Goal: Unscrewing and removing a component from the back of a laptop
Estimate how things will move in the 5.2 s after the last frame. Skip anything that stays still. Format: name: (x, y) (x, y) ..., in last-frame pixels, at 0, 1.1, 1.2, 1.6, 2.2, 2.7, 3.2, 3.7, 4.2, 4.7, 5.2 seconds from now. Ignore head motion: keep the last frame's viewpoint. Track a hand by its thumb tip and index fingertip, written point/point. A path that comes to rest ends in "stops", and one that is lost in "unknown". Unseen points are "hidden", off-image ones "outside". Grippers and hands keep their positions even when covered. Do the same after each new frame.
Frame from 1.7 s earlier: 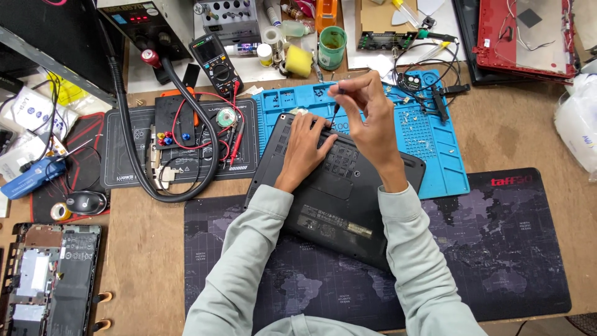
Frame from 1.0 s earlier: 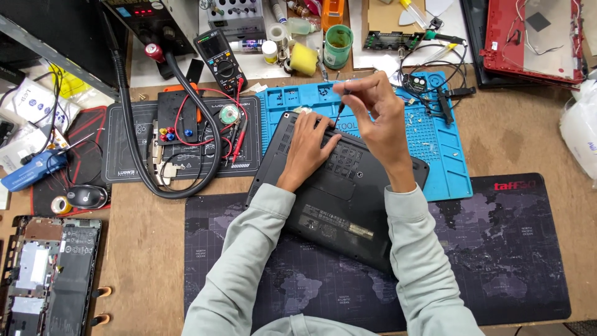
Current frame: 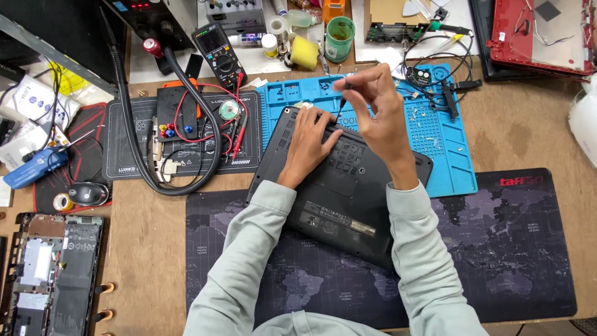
dark precision screwdriver: (342, 101) (340, 99) (343, 95) (341, 97) (343, 96) (341, 98) (339, 102) (338, 99) (348, 91) stops
left hand: (341, 130)/(333, 121) (340, 129)/(333, 118) (340, 130)/(333, 118) (340, 130)/(333, 118) (341, 130)/(333, 119) (341, 131)/(333, 119) (341, 131)/(332, 121) (339, 129)/(332, 121) (331, 123)/(329, 124) (321, 117)/(322, 117) (270, 92)/(277, 89)
right hand: (344, 94)/(350, 83) (340, 90)/(347, 80) (332, 95)/(347, 83) (342, 89)/(345, 76) (340, 92)/(352, 82) (341, 90)/(347, 79) (332, 97)/(348, 85) (337, 92)/(343, 77) (351, 82)/(368, 67) (354, 79)/(366, 65) (349, 83)/(357, 69)

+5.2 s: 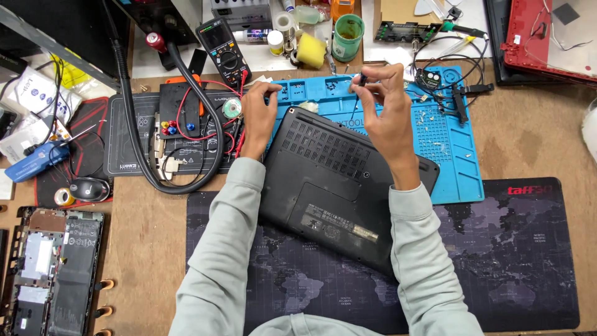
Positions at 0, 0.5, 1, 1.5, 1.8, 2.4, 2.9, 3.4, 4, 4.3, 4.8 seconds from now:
black laptop: (343, 189) (343, 189) (343, 189) (343, 189) (343, 189) (343, 189) (341, 191) (334, 203) (327, 186) (333, 180) (335, 177)
dark precision screwdriver: (359, 94) (358, 94) (356, 94) (352, 97) (354, 98) (371, 102) (373, 137) (368, 148) (404, 195) (409, 213) (412, 216)
left hand: (275, 91)/(282, 88) (282, 92)/(287, 88) (284, 93)/(287, 85) (268, 97)/(280, 86) (273, 112)/(285, 105) (298, 193)/(301, 169) (303, 259)/(308, 246) (298, 245)/(297, 230) (260, 173)/(265, 157) (272, 172)/(277, 151) (272, 176)/(277, 155)
right hand: (357, 87)/(366, 74) (358, 84)/(365, 70) (355, 87)/(364, 73) (352, 89)/(360, 77) (352, 88)/(363, 77) (371, 109)/(364, 89) (362, 141)/(371, 138) (344, 157)/(384, 156) (378, 197)/(388, 206) (385, 210)/(387, 211) (387, 215)/(389, 214)

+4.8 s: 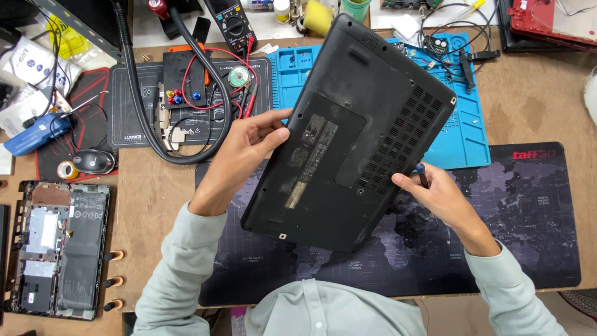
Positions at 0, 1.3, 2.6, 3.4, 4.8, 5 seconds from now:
black laptop: (347, 138) (343, 156) stops
dark precision screwdriver: (423, 176) (385, 211) (351, 66) (348, 57) (344, 63) (345, 61)
left hand: (288, 132)/(292, 112) (342, 104)/(334, 91) (323, 98)/(334, 95) (325, 98)/(335, 95) (352, 68)/(364, 56) (347, 64)/(356, 58)
right hand: (398, 177)/(400, 177) (371, 216)/(386, 227) (347, 59)/(368, 40) (334, 50)/(360, 34) (340, 50)/(352, 45) (345, 45)/(349, 38)

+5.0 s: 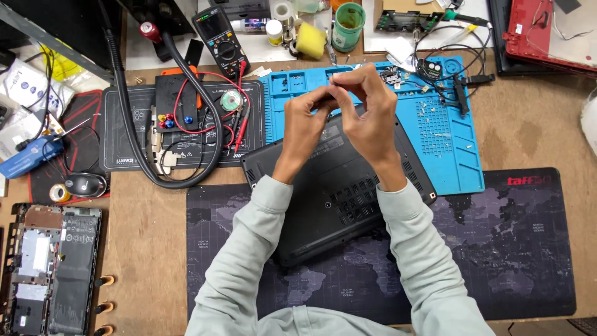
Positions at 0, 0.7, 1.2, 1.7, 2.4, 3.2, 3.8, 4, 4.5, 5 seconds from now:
dark precision screwdriver: (333, 98) (334, 96) (333, 100) (339, 100) (336, 96) (335, 98) (338, 96) (337, 90) (341, 87) (349, 81)
left hand: (337, 97)/(345, 93) (333, 100)/(331, 103) (342, 105)/(349, 99) (347, 103)/(349, 99) (346, 108)/(343, 88) (343, 107)/(329, 104) (331, 127)/(327, 118) (329, 125)/(327, 117) (316, 115)/(325, 114) (313, 112)/(317, 114)
right hand: (331, 86)/(335, 79) (330, 90)/(341, 82) (335, 88)/(339, 84) (341, 86)/(353, 82) (338, 86)/(343, 74) (332, 90)/(343, 81) (330, 90)/(347, 73) (331, 93)/(346, 69) (340, 84)/(355, 59) (357, 75)/(377, 58)

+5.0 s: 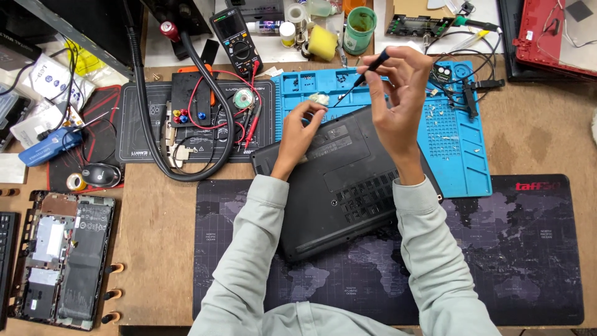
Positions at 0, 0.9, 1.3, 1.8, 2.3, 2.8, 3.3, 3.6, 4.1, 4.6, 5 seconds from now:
dark precision screwdriver: (361, 78) (353, 82) (352, 82) (373, 76) (381, 187) (436, 173) (430, 191) (424, 215) (444, 158) (431, 151) (428, 139)
left hand: (323, 110)/(327, 113) (293, 78)/(291, 77) (284, 87)/(290, 74) (322, 130)/(320, 117) (324, 134)/(320, 126) (283, 191)/(274, 171) (267, 150)/(266, 138) (281, 124)/(284, 116) (296, 142)/(296, 131) (303, 144)/(306, 129) (299, 130)/(304, 119)
right hand: (369, 73)/(389, 56) (354, 78)/(364, 60) (353, 79)/(362, 60) (371, 70)/(395, 46) (370, 195)/(371, 190) (418, 175)/(434, 174) (410, 193)/(430, 203) (402, 218)/(416, 227) (439, 155)/(444, 140) (430, 145)/(433, 129) (423, 137)/(421, 124)

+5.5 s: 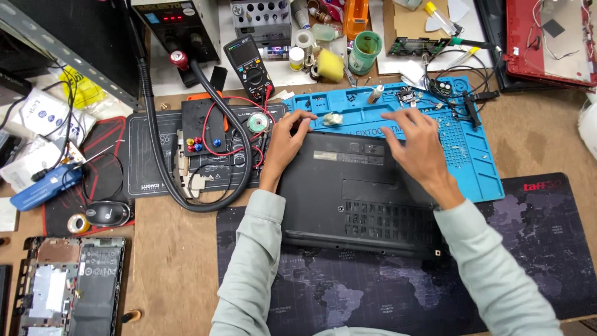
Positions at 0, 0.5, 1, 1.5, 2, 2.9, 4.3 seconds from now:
dark precision screwdriver: (442, 155) (443, 157) (443, 157) (443, 157) (443, 157) (468, 143) outside
left hand: (308, 121)/(317, 118) (298, 110)/(307, 111) (297, 110)/(307, 111) (299, 112)/(308, 111) (323, 132)/(322, 129) (317, 125)/(320, 126) (300, 110)/(307, 109)
right hand: (383, 129)/(381, 117) (281, 34)/(279, 14) (271, 7)/(277, 8) (330, 4)/(332, 7) (441, 148)/(450, 145) (472, 133)/(473, 131) outside

